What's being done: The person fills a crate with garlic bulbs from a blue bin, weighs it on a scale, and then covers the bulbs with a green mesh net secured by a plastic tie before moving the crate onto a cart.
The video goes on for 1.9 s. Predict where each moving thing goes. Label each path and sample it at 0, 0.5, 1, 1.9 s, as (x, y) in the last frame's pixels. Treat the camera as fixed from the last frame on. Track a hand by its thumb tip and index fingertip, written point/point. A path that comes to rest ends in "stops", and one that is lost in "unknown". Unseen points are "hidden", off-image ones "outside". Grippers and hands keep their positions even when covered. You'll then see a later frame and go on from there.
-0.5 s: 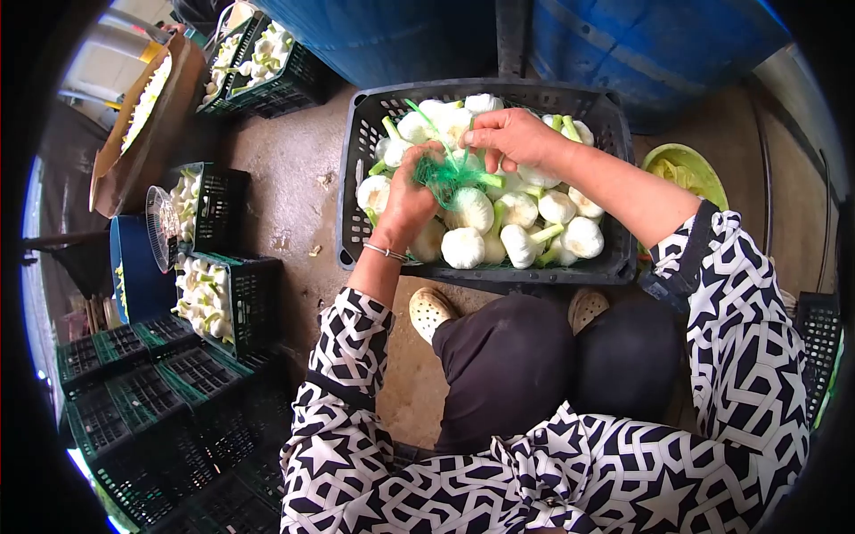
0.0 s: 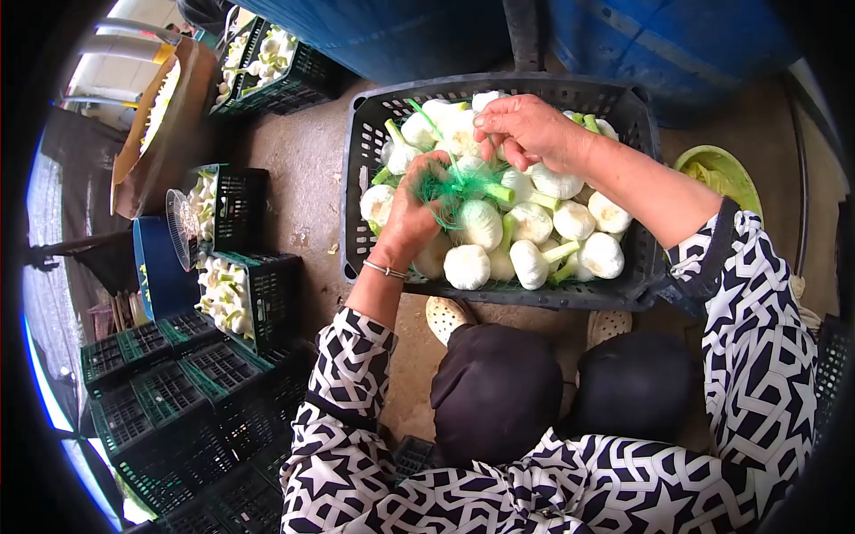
black plastic crate of garlic bulbs: (500, 194) (500, 194) (500, 194) (526, 190)
green mesh net: (454, 187) (453, 188) (463, 185) (429, 204)
thin green plastic tie: (438, 133) (465, 157) (436, 140) (432, 159)
left hand: (460, 196)/(453, 168) (451, 202)/(446, 187) (375, 191)/(379, 153) (343, 180)/(343, 188)
right hand: (476, 126)/(479, 143) (547, 124)/(553, 139) (691, 130)/(681, 105) (635, 176)/(650, 184)

